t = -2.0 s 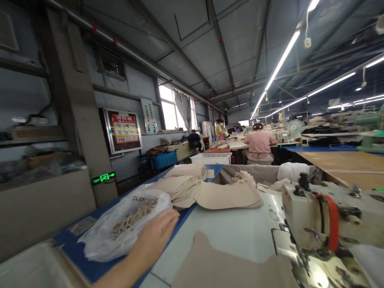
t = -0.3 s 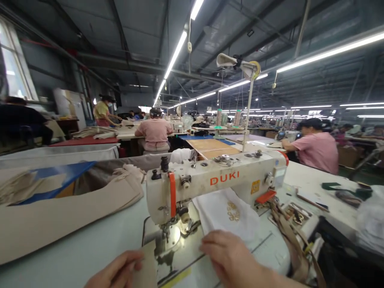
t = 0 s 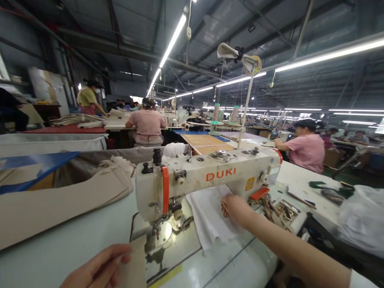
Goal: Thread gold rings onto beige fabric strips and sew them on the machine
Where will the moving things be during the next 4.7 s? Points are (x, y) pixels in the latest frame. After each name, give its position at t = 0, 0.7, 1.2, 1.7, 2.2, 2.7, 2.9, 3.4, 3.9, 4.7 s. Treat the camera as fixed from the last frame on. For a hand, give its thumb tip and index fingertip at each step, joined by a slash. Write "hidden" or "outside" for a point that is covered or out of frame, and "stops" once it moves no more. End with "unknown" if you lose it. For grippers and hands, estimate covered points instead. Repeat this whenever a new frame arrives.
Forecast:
gold ring: hidden hidden (162, 256) (141, 260) (142, 267) (137, 268) (134, 277) (135, 272) (130, 286) (138, 269)
short beige fabric strip: hidden hidden hidden (132, 266) (134, 277) (131, 273) (130, 280) (128, 277) outside (138, 272)
right hand: (222, 207)/(224, 209) (220, 204)/(216, 207) (167, 258)/(161, 262) (141, 268)/(139, 269) (145, 270)/(142, 272) (140, 269)/(140, 272) (127, 281)/(136, 278) (132, 271)/(139, 271) outside/(137, 285) (136, 278)/(145, 275)

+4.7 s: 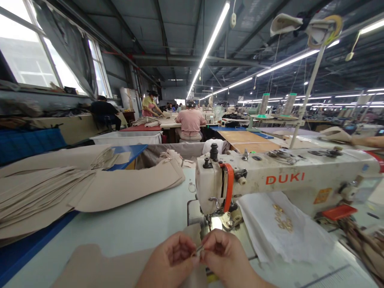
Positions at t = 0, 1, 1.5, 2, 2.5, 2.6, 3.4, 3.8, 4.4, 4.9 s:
short beige fabric strip: (199, 253) (199, 255) (201, 254) (198, 250) (203, 247) (204, 246) hidden hidden hidden hidden
large beige fabric panel: (120, 270) (120, 270) (121, 281) outside outside outside outside stops
left hand: (198, 260)/(192, 253) (194, 256)/(194, 268) (190, 251)/(195, 247) (186, 266)/(195, 254) (198, 253)/(205, 261) (198, 252)/(205, 261) (198, 251)/(203, 262) (200, 251)/(204, 261) (202, 248)/(206, 258) (199, 252)/(204, 261)
right hand: (198, 257)/(204, 258) (203, 258)/(201, 262) (209, 259)/(208, 264) (207, 254)/(205, 259) (201, 249)/(205, 250) (202, 249)/(205, 252) outside outside outside (206, 280)/(202, 272)

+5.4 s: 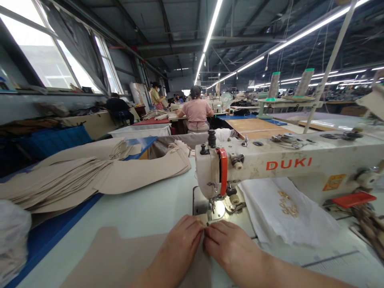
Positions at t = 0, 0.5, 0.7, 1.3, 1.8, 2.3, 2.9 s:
large beige fabric panel: (141, 258) (159, 235) (161, 231) (163, 228) (159, 238) (161, 236) (163, 224)
left hand: (200, 230)/(207, 236) (210, 213)/(215, 217) (209, 209)/(215, 214) (209, 207)/(215, 211) (208, 214)/(216, 211) (206, 222)/(214, 214) (207, 220)/(214, 214)
right hand: (208, 253)/(207, 249) (216, 233)/(214, 228) (217, 230)/(214, 225) (216, 227)/(216, 224) (215, 236)/(214, 231) (214, 238)/(215, 235) (213, 233)/(215, 231)

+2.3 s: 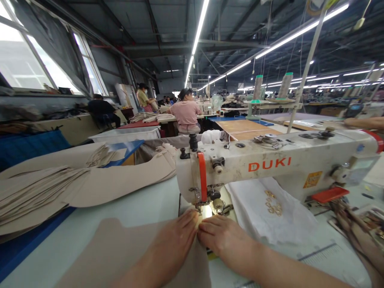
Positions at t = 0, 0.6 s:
large beige fabric panel: (139, 251) (143, 238)

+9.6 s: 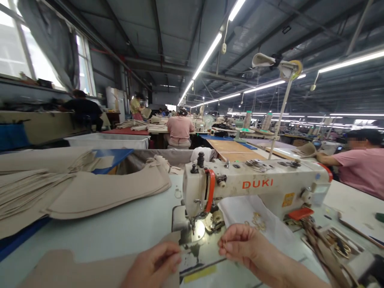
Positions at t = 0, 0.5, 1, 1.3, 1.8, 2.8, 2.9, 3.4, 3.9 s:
gold ring: (221, 242) (182, 255) (186, 263) (183, 273) (188, 270) (182, 253) (182, 255) (177, 254) (178, 253)
short beige fabric strip: hidden (179, 255) (181, 265) (180, 276) (183, 270) (176, 256) (176, 258) (176, 263) (181, 254)
right hand: (225, 249)/(224, 245) (187, 253)/(188, 253) (188, 263)/(188, 261) (189, 278)/(188, 268) (189, 270)/(187, 259) (182, 252)/(184, 256) (182, 254)/(185, 255) (180, 277)/(182, 260) (187, 259)/(188, 262)

